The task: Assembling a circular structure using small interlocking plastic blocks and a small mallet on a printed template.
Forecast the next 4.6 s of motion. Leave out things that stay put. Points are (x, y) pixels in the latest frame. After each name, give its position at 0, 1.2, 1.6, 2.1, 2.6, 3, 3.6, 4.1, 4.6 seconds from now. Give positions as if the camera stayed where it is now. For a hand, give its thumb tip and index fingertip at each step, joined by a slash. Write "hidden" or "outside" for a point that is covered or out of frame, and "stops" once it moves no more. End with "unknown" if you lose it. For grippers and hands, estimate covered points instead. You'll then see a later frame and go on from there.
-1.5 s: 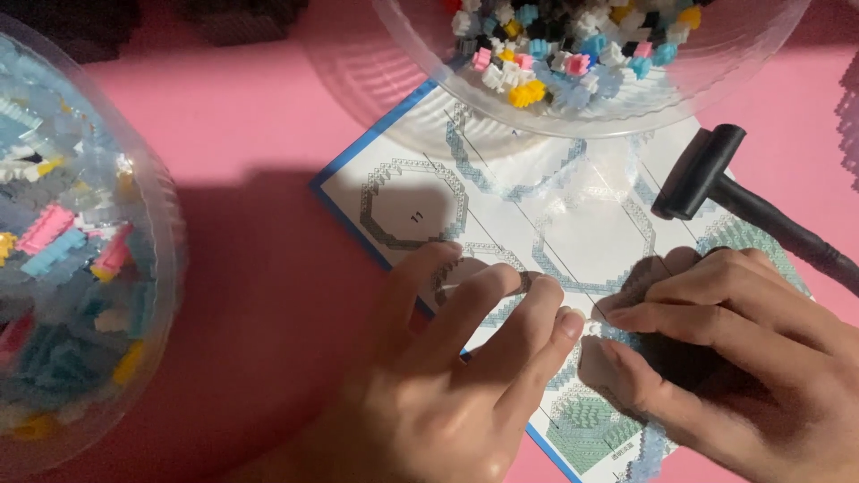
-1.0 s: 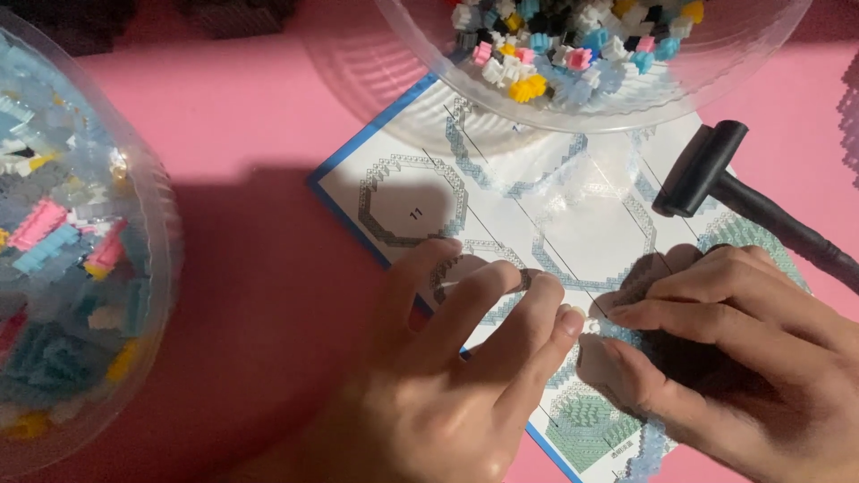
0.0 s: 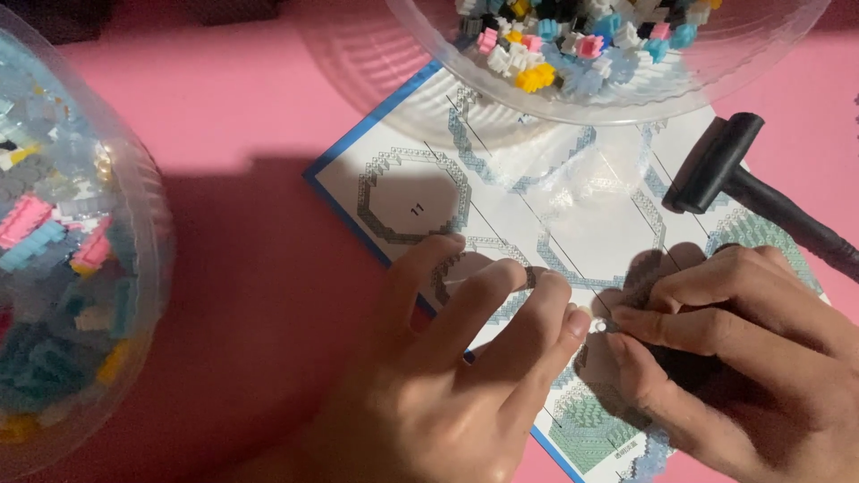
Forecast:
small black mallet: (778, 207) (815, 276) (801, 338) (819, 467) (756, 473) outside outside outside outside
thin white and blue block ring: (593, 409) (556, 455) (557, 346) (552, 331) (543, 327) (552, 328) (545, 338) stops
left hand: (604, 322)/(561, 312) (553, 317)/(548, 324) (657, 326)/(718, 339) (539, 427)/(540, 235) (530, 409)/(527, 226) (514, 376)/(530, 226) (527, 395)/(534, 229) (533, 399)/(512, 210) (530, 401)/(510, 212)
right hand: (607, 347)/(616, 321) (846, 324)/outside (825, 401)/(848, 404) outside outside outside outside outside outside

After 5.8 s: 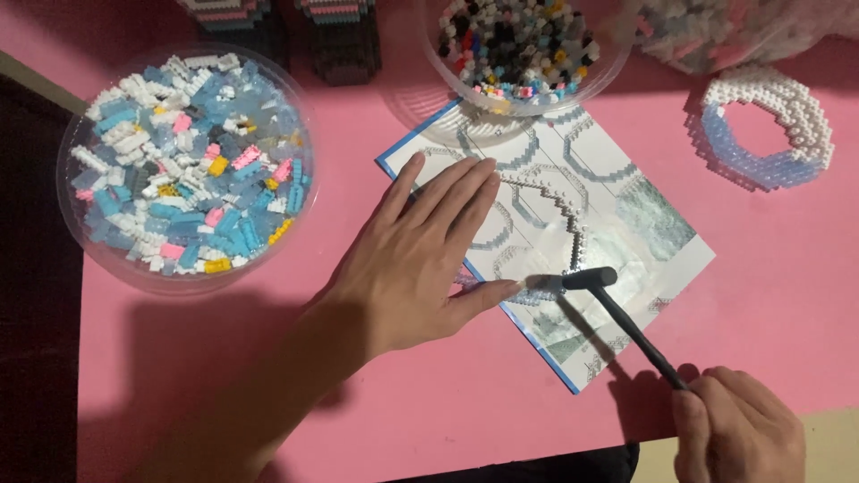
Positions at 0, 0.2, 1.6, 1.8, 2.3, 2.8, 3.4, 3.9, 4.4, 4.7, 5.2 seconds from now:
small black mallet: (632, 330) (634, 332) (645, 318) (649, 302) (660, 308) (673, 285) (671, 288) (652, 281) (668, 268) (656, 266) (667, 245)
left hand: (515, 285)/(494, 173) (516, 285)/(495, 172) (516, 285)/(496, 173) (516, 286)/(495, 174) (516, 286)/(496, 173) (516, 285)/(494, 172) (522, 289)/(492, 173) (504, 264)/(495, 179) (516, 288)/(493, 179) stops
right hand: (697, 380)/(694, 430) (695, 385)/(691, 425) (715, 376)/(707, 409) (713, 366)/(720, 427) (711, 365)/(718, 424) (729, 339)/(725, 389) (721, 341)/(732, 400) (714, 334)/(724, 385) (718, 324)/(726, 384) (718, 312)/(731, 370) (721, 306)/(722, 356)

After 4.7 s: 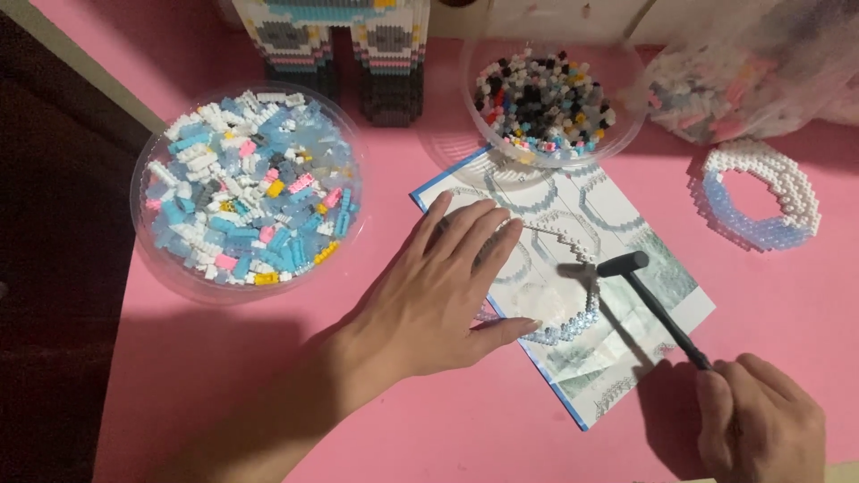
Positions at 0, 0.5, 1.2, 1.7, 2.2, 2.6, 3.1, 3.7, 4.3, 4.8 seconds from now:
small black mallet: (662, 314) (671, 295) (655, 303) (663, 296) (649, 294) (640, 289) (668, 307) (644, 280) (633, 283) (625, 276)
right hand: (719, 362)/(731, 419) (721, 356)/(722, 405) (711, 354)/(723, 410) (713, 352)/(712, 402) (679, 345)/(705, 399) (653, 339)/(690, 395) (717, 360)/(730, 419) (698, 339)/(702, 384) (688, 338)/(685, 371) (679, 332)/(676, 369)

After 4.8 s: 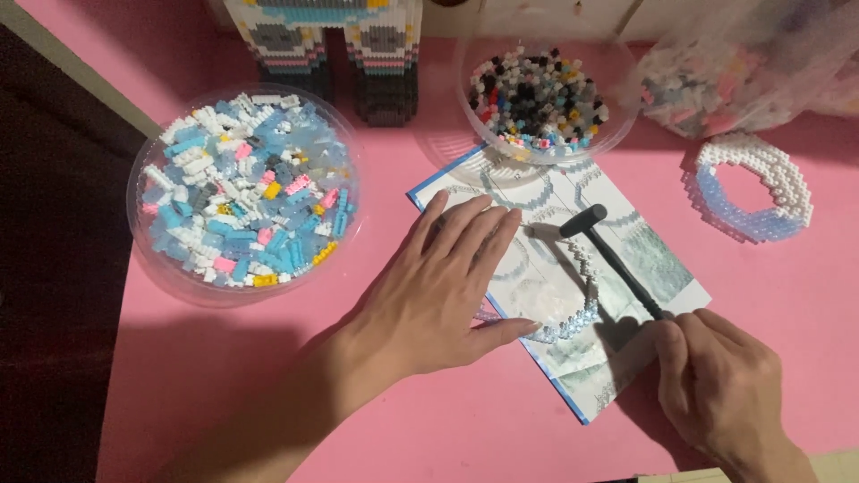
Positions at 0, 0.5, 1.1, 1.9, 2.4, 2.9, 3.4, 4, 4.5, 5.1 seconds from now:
small black mallet: (620, 270) (626, 276) (620, 269) (598, 270) (596, 268) (588, 273) (597, 271) (584, 273) (583, 265) (586, 273)
thin white and blue block ring: (536, 279) (536, 281) (536, 284) (541, 292) (544, 294) stops
left hand: (537, 326)/(516, 210) (543, 335)/(485, 208) (547, 345)/(486, 204) (545, 366)/(494, 217) (543, 367)/(494, 224) (531, 369)/(502, 228) (529, 370)/(495, 221) (530, 368)/(491, 227) stops
right hand: (674, 324)/(672, 361) (687, 328)/(696, 377) (675, 322)/(684, 367) (659, 322)/(665, 363) (647, 324)/(661, 366) (646, 322)/(662, 365) (649, 325)/(664, 375) (641, 324)/(656, 372) (641, 323)/(654, 372) (633, 325)/(643, 372)

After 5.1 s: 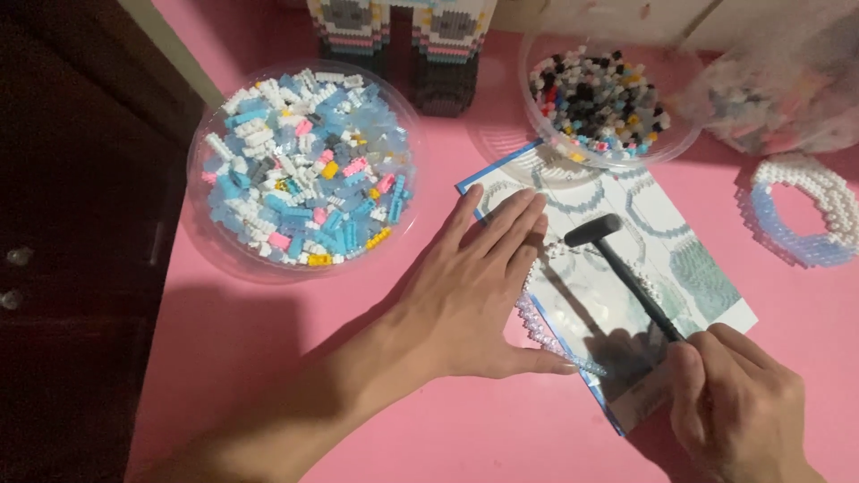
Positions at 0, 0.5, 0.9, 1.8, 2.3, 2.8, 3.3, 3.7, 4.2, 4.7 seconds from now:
small black mallet: (634, 283) (607, 300) (603, 298) (599, 307) (607, 323) (591, 330) (596, 343) (599, 352) (613, 369) (614, 389)
left hand: (570, 372)/(534, 230) (570, 370)/(543, 216) stops
right hand: (682, 341)/(688, 389) (678, 352)/(687, 404) (670, 353)/(685, 397) (664, 364)/(682, 406) (666, 372)/(677, 422) (601, 378)/(655, 430) (662, 390)/(674, 433) (631, 394)/(658, 429) (653, 397)/(672, 447) (684, 432)/(693, 469)

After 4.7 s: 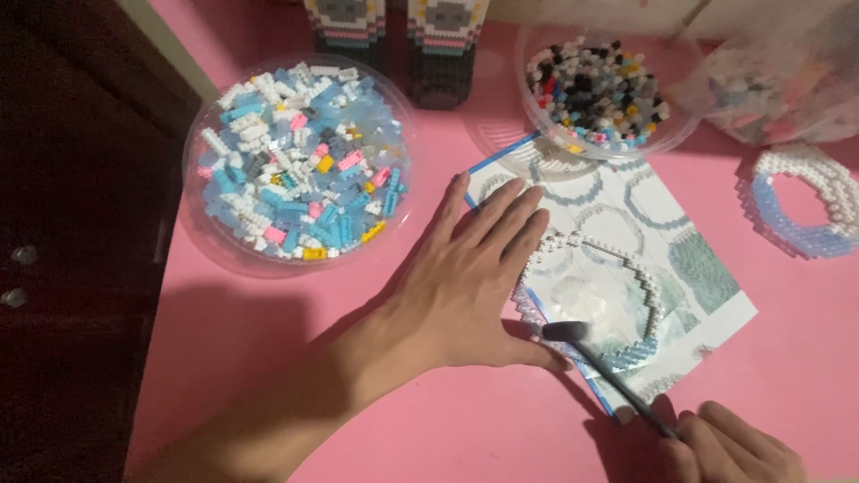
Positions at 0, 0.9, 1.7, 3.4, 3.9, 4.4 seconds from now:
small black mallet: (615, 381) (794, 313) (700, 274) stops
thin white and blue block ring: (588, 302) (604, 302) (594, 285) (427, 430) hidden hidden
thick white and blue block ring: (807, 200) (807, 200) (817, 202) (595, 354) stops
left hand: (569, 372)/(547, 207) (581, 363)/(563, 223) (595, 367)/(581, 204) (353, 417)/(372, 436) unknown
right hand: (684, 423)/(693, 461) (848, 379)/(829, 427) (807, 263)/outside (654, 292)/(726, 173) (738, 293)/(747, 253) (645, 328)/(615, 298)

